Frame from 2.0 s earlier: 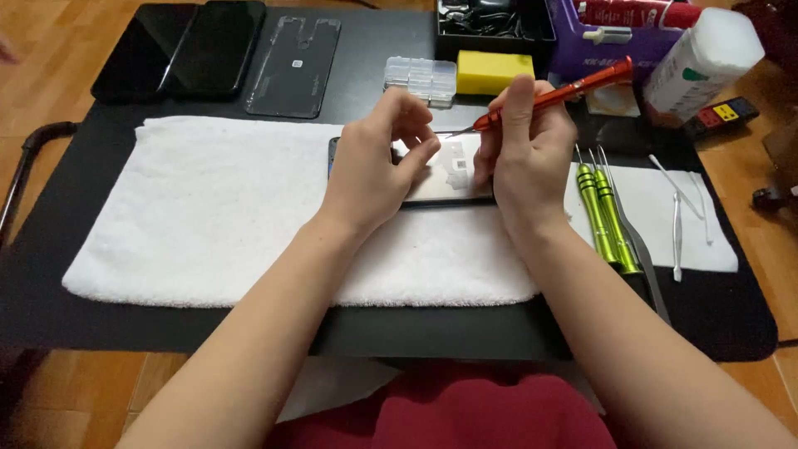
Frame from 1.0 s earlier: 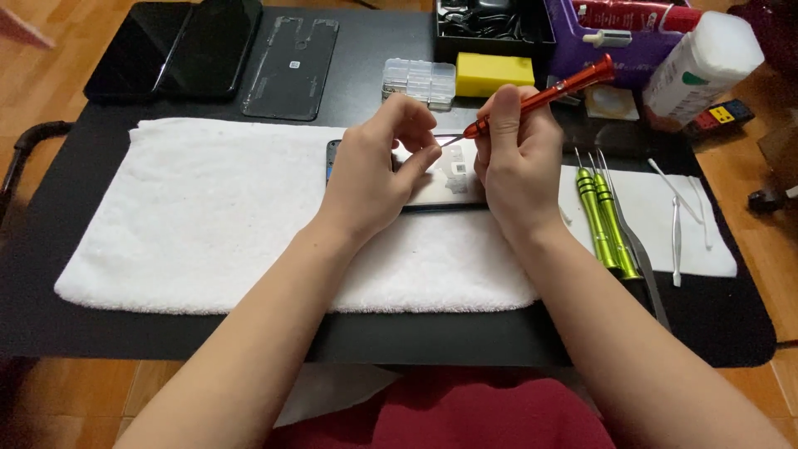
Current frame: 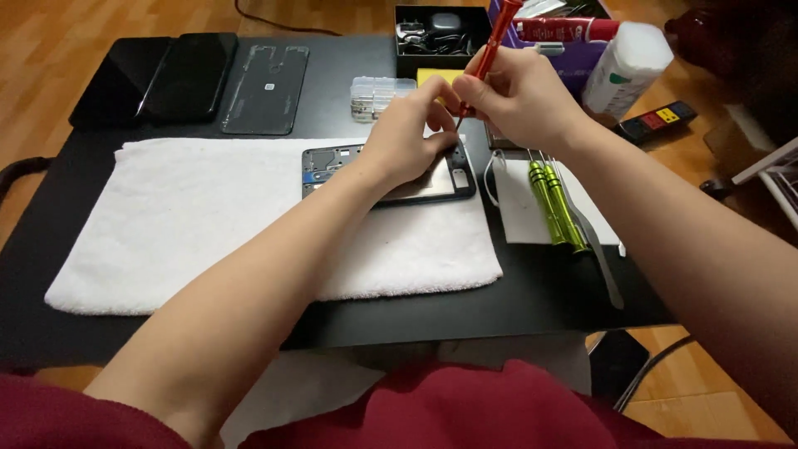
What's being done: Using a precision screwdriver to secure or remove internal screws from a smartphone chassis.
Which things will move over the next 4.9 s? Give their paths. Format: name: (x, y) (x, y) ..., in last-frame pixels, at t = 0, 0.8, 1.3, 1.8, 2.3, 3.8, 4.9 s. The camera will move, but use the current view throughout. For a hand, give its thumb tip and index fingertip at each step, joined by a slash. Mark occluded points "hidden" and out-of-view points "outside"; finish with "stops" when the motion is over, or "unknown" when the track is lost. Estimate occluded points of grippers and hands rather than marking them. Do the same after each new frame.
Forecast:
red precision screwdriver: (484, 65) (466, 66) (457, 72) (458, 74) (462, 75) (454, 72) (470, 79)
left hand: (453, 140)/(454, 113) (425, 131)/(449, 105) (429, 135)/(450, 110) (437, 138)/(453, 117) (450, 126)/(444, 129) (438, 131)/(456, 125) (359, 68)/outside
right hand: (457, 80)/(465, 92) (439, 84)/(455, 95) (438, 92)/(447, 97) (437, 93)/(454, 100) (428, 78)/(459, 102) (447, 92)/(457, 86) (452, 90)/(465, 96)

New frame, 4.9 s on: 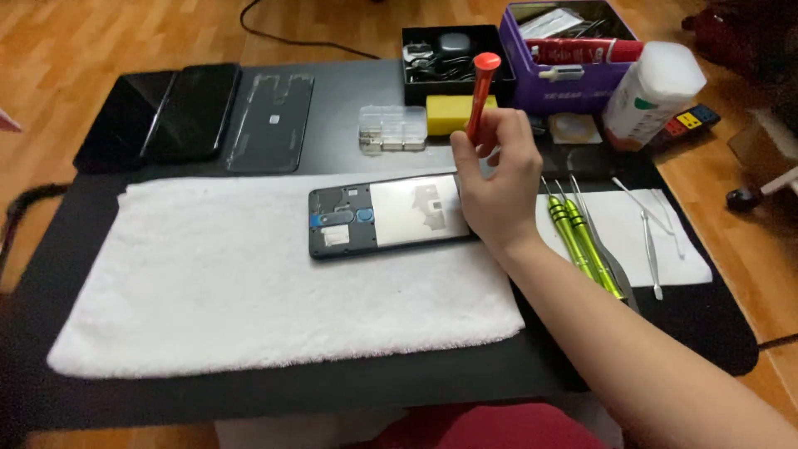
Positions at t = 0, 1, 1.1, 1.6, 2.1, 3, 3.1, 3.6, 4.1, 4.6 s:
left hand: (358, 109)/(333, 21) (453, 166)/(458, 156) (454, 167)/(460, 159) (453, 167)/(459, 166) (451, 168)/(458, 159) (445, 167)/(452, 162) (444, 165)/(454, 163) (450, 166)/(468, 152) (457, 170)/(454, 89) (436, 178)/(458, 93)
right hand: (458, 129)/(472, 134) (455, 129)/(475, 139) (455, 129)/(475, 139) (471, 130)/(463, 118) (451, 133)/(472, 137) (441, 136)/(468, 140) (445, 134)/(472, 138) (476, 132)/(461, 108) (507, 128)/(490, 103) (466, 137)/(471, 95)

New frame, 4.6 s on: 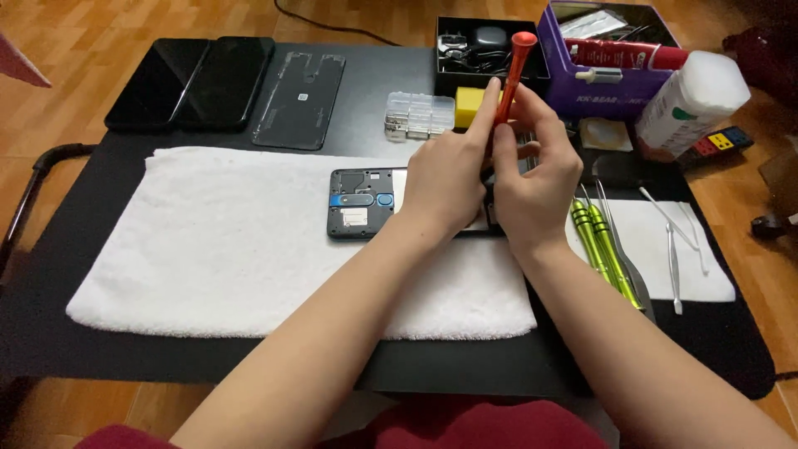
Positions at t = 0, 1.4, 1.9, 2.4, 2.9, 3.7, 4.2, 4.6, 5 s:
red precision screwdriver: (506, 102) (518, 105) (535, 113) (526, 106) (521, 109) (516, 107) (528, 118) (550, 119) (549, 128)
left hand: (465, 168)/(497, 83) (489, 162)/(506, 119) (485, 155)/(496, 152) (481, 161)/(491, 153) (495, 164)/(498, 146) (487, 155)/(503, 145) (394, 118)/(397, 113) (389, 131)/(400, 127) (407, 120)/(402, 123)
right hand: (505, 126)/(514, 83) (507, 119)/(510, 109) (510, 120)/(509, 105) (521, 124)/(512, 100) (502, 121)/(512, 128) (508, 117)/(504, 107) (500, 119)/(514, 132) (517, 116)/(522, 122) (511, 124)/(518, 132)

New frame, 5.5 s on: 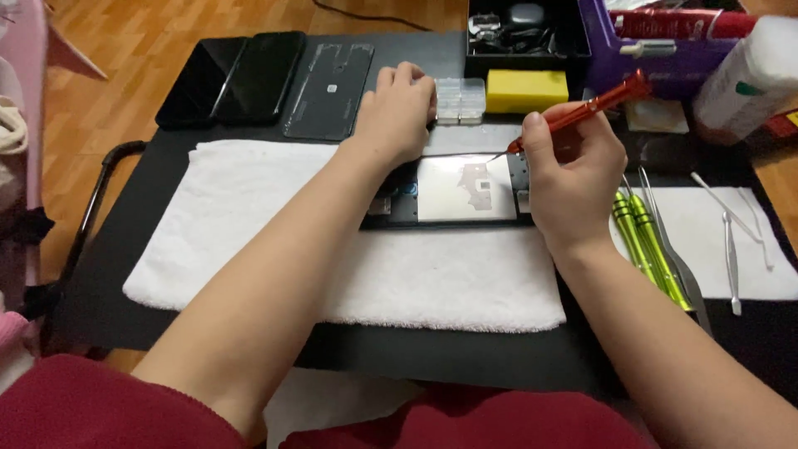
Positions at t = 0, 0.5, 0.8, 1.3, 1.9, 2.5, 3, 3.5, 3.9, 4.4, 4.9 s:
left hand: (426, 112)/(428, 113) (416, 113)/(430, 113) (424, 114)/(429, 110) (411, 115)/(428, 100) (418, 114)/(428, 102) (399, 118)/(428, 113) (461, 131)/(462, 133) (466, 147)/(469, 154) (461, 153)/(469, 153) (462, 153)/(469, 156) (472, 156)/(476, 166)
right hand: (534, 114)/(538, 123) (533, 117)/(537, 125) (531, 118)/(535, 128) (533, 118)/(538, 128) (529, 117)/(534, 129) (532, 118)/(537, 129) (565, 97)/(559, 114) (552, 103)/(538, 115) (551, 100)/(540, 119) (541, 103)/(530, 122) (515, 112)/(524, 127)

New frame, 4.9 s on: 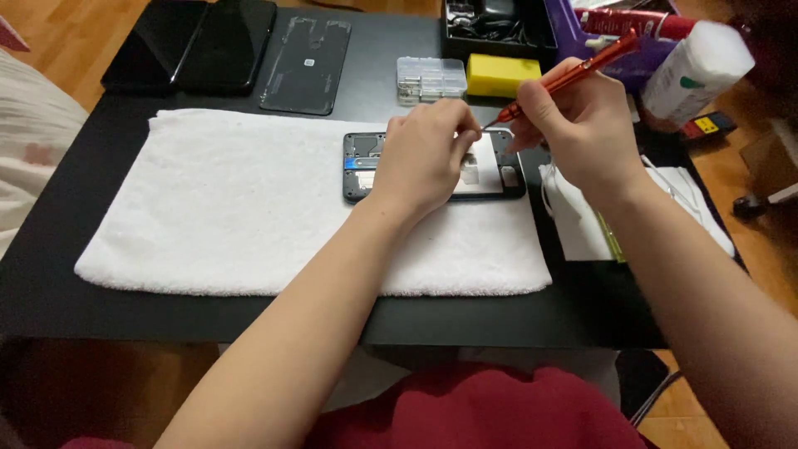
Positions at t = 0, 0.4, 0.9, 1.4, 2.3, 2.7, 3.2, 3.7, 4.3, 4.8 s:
red precision screwdriver: (561, 82) (550, 67) (550, 60) (533, 65) (528, 75) (540, 76) (537, 70) (524, 69) (518, 74) (516, 78)
left hand: (467, 131)/(471, 141) (479, 138)/(479, 141) (504, 132)/(504, 138) (480, 135)/(508, 140) (489, 131)/(506, 139) (490, 132)/(508, 138) (510, 127)/(507, 118) (506, 127)/(509, 129) (491, 135)/(506, 119) (495, 125)/(507, 135)
right hand: (520, 83)/(523, 101) (509, 85)/(519, 95) (515, 83)/(530, 80) (503, 92)/(522, 84) (501, 104)/(518, 95) (509, 107)/(528, 108) (505, 85)/(519, 95) (527, 85)/(517, 66) (497, 89)/(527, 92) (513, 92)/(504, 76)

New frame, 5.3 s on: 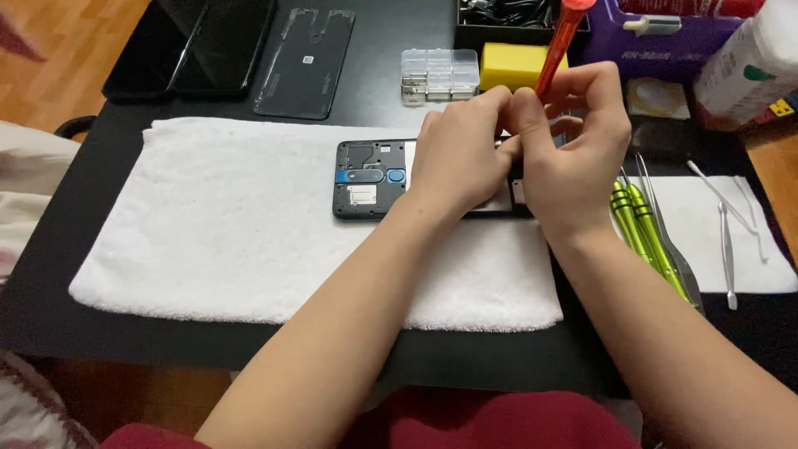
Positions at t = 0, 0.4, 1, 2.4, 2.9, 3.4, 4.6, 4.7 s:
left hand: (521, 134)/(509, 129) (507, 132)/(510, 133) (526, 133)/(514, 128) (524, 137)/(508, 135) (508, 127)/(510, 132) (509, 139)/(525, 134) (516, 128)/(512, 140) (512, 137)/(516, 131)
right hand: (521, 88)/(546, 94) (523, 100)/(539, 91) (529, 89)/(555, 96) (534, 85)/(553, 94) (527, 103)/(530, 65) (523, 98)/(539, 100) (529, 104)/(525, 78) (522, 101)/(528, 83)

